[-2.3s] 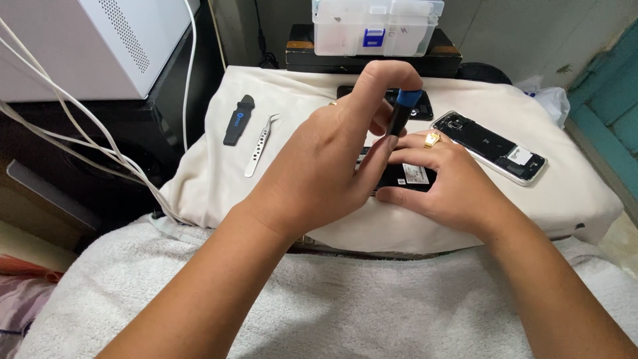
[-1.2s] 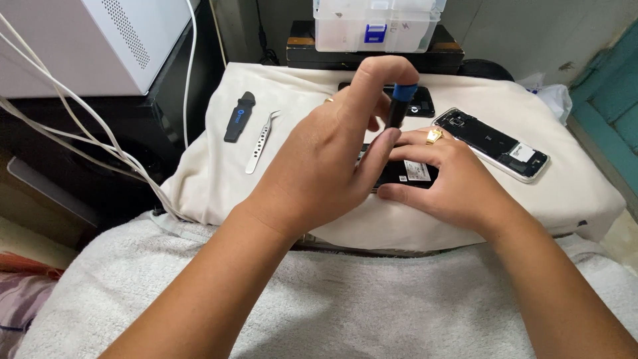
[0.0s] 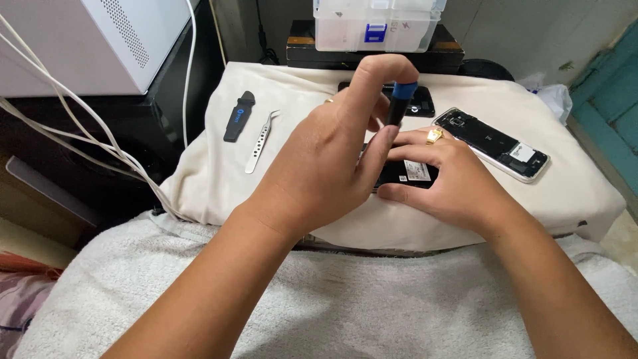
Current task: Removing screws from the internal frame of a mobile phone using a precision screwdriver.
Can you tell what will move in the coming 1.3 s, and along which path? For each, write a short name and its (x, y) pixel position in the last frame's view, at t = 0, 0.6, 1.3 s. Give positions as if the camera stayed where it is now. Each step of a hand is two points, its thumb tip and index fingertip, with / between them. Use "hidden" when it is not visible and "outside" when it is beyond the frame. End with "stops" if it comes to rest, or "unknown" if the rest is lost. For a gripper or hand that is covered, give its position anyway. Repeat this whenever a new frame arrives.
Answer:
black precision screwdriver with blue cap: (395, 116) (392, 116) (385, 106)
left hand: (381, 131)/(407, 80) (393, 133)/(405, 84) (387, 139)/(389, 61)

